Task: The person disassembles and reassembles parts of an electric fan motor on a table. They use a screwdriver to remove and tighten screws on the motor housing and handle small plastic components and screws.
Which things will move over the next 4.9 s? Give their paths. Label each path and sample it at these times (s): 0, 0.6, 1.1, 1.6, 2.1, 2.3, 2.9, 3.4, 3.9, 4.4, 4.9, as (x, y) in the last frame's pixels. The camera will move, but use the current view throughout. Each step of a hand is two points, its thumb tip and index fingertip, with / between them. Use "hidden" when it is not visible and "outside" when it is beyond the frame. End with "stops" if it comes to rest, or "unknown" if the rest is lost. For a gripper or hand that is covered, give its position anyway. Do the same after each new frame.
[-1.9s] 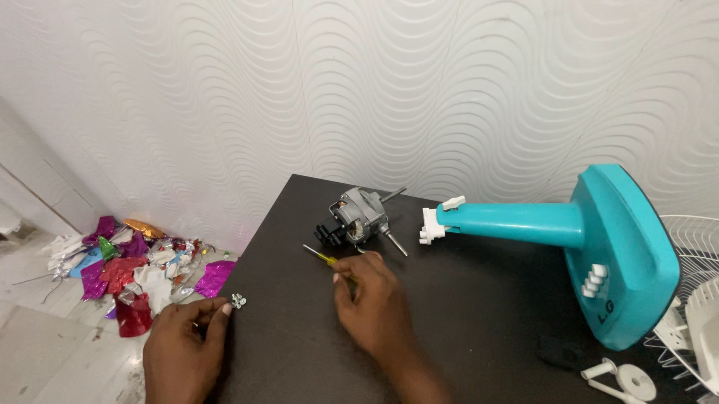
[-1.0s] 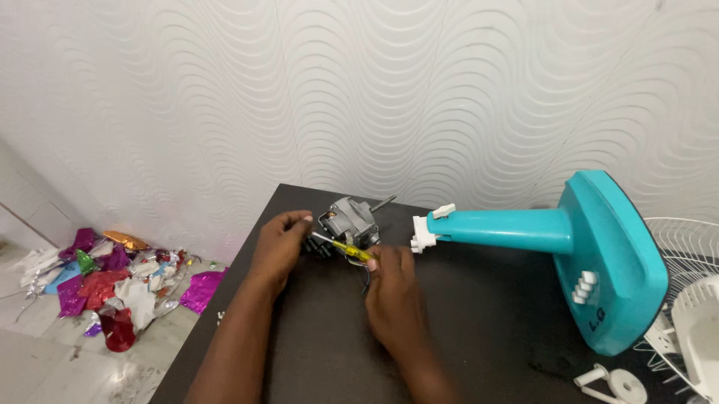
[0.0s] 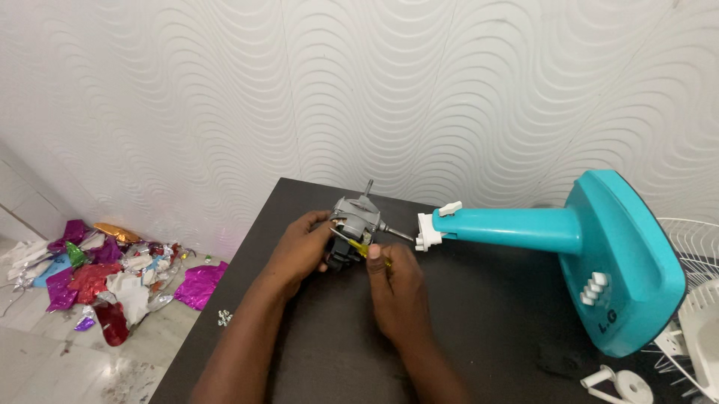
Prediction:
yellow-handled screwdriver: (355, 245) (369, 248) (364, 252) (354, 258) (362, 256) (373, 252) (381, 251) (380, 248) (383, 248) (377, 245) (374, 251)
grey metal fan motor: (354, 222) (350, 223) (348, 226) (343, 232) (345, 233) (345, 232) (344, 237) (343, 236) (345, 238) (346, 251) (340, 269)
left hand: (334, 222)/(334, 217) (321, 215)/(330, 217) (322, 209)/(322, 225) (323, 207)/(323, 233) (323, 203)/(328, 229) (321, 204)/(325, 230) (324, 206)/(319, 227) (322, 203)/(318, 219) (329, 208)/(330, 214) (329, 210)/(336, 232) (326, 221)/(331, 237)
right hand: (373, 247)/(377, 267) (346, 260)/(371, 264) (341, 266)/(368, 266) (329, 288)/(365, 261) (329, 287)/(365, 260) (334, 284)/(368, 261) (337, 283)/(370, 259) (336, 282)/(369, 258) (345, 281)/(371, 259) (347, 287)/(374, 264) (349, 295)/(373, 271)

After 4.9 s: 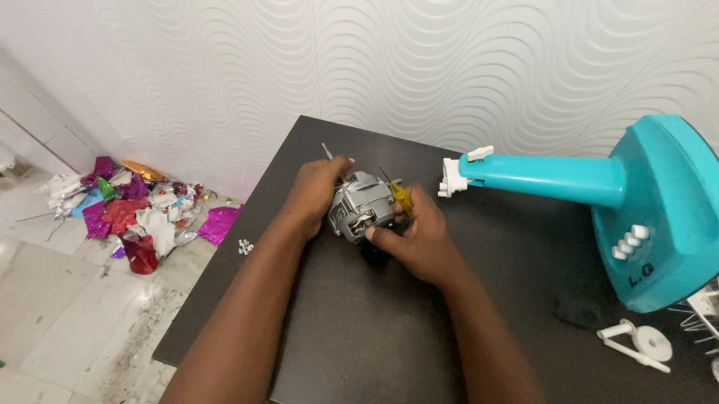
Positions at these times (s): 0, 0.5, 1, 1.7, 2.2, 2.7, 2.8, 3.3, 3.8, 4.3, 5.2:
yellow-handled screwdriver: (398, 193) (397, 198) (410, 210) (397, 208) (404, 207) (403, 206) (404, 204) (404, 207) (402, 204) (404, 203) (400, 209)
grey metal fan motor: (362, 206) (359, 209) (354, 211) (353, 201) (348, 195) (349, 197) (349, 194) (349, 195) (350, 194) (350, 194) (345, 186)
left hand: (348, 159)/(352, 177) (341, 157)/(350, 172) (330, 150)/(334, 171) (320, 144)/(326, 164) (306, 136)/(319, 160) (306, 136)/(320, 161) (306, 136)/(321, 160) (304, 135)/(321, 160) (307, 135)/(323, 160) (306, 136)/(321, 158) (295, 132)/(314, 154)
right hand: (369, 235)/(395, 213) (374, 223)/(393, 221) (404, 203)/(398, 226) (404, 216)/(406, 219) (412, 214)/(410, 219) (414, 213)/(411, 223) (415, 213)/(414, 224) (405, 208)/(410, 224) (409, 197)/(406, 229) (406, 204)/(410, 222) (406, 208)/(410, 228)

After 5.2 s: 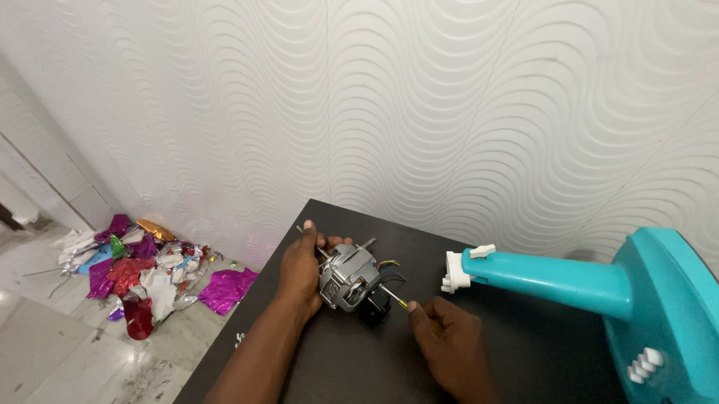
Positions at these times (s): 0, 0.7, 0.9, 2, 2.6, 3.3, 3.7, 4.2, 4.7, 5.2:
yellow-handled screwdriver: (404, 305) (405, 307) (407, 312) (400, 301) (425, 303) (415, 294) stops
right hand: (411, 306)/(415, 326) (411, 301)/(421, 321) (400, 314)/(414, 305) (407, 309)/(402, 293) (408, 306)/(414, 301) (390, 295)/(390, 298) (392, 291)/(387, 296) (392, 293)/(390, 300) stops

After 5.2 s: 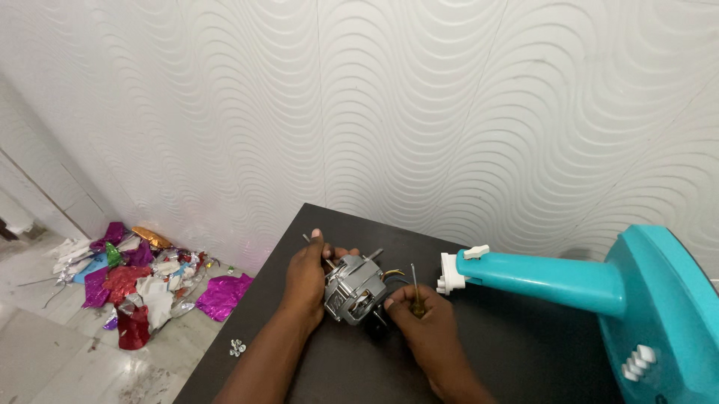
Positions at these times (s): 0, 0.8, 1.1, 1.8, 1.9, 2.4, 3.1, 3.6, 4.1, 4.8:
yellow-handled screwdriver: (417, 295) (414, 294) (414, 293) (417, 294) (416, 293) (417, 294) (418, 295) (432, 296) (427, 294) hidden
right hand: (388, 300)/(389, 303) (390, 298)/(389, 302) (388, 297)/(388, 302) (391, 301)/(392, 302) (394, 299)/(392, 305) (386, 300)/(390, 306) (389, 302)/(391, 305) (401, 306)/(405, 304) (413, 299)/(410, 291) (360, 336)/(353, 330)

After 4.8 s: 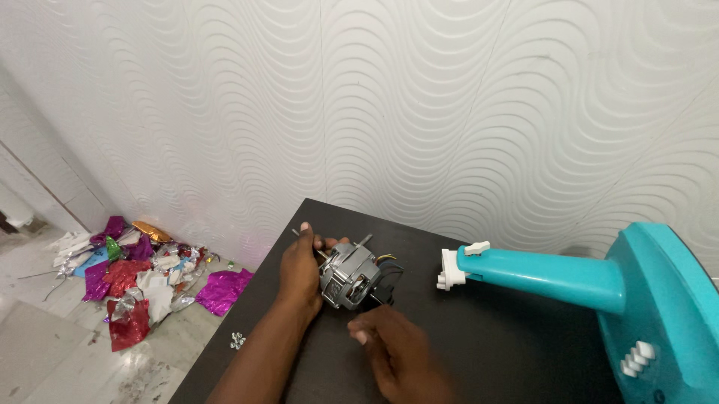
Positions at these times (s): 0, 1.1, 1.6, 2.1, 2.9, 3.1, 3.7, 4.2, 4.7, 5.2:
yellow-handled screwdriver: hidden (388, 331) (421, 298) (400, 294) stops
right hand: (359, 331)/(352, 325) (368, 334)/(371, 315) (415, 310)/(405, 281) (409, 296)/(403, 286) (409, 307)/(416, 297) (408, 306)/(414, 299) (416, 304)/(425, 295) (410, 309)/(409, 289) (405, 304)/(409, 291) (409, 310)/(413, 292)

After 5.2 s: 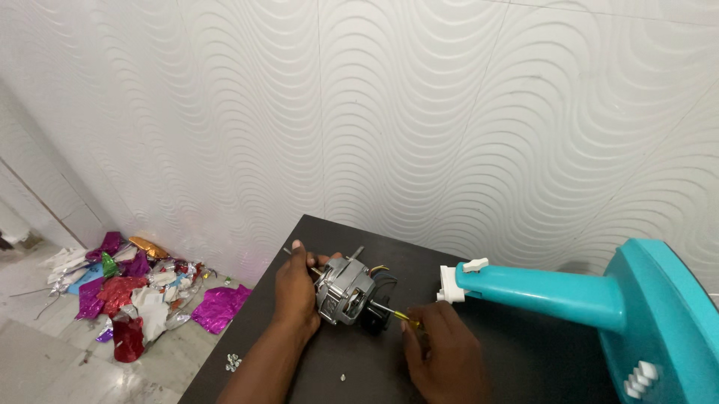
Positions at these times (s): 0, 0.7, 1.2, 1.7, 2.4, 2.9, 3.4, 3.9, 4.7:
right hand: (407, 329)/(411, 311) (402, 336)/(409, 316) (408, 335)/(401, 313) (409, 339)/(405, 310) (381, 320)/(390, 314) (407, 334)/(399, 304) (403, 329)/(409, 285) (407, 334)/(407, 317) (403, 337)/(405, 315)

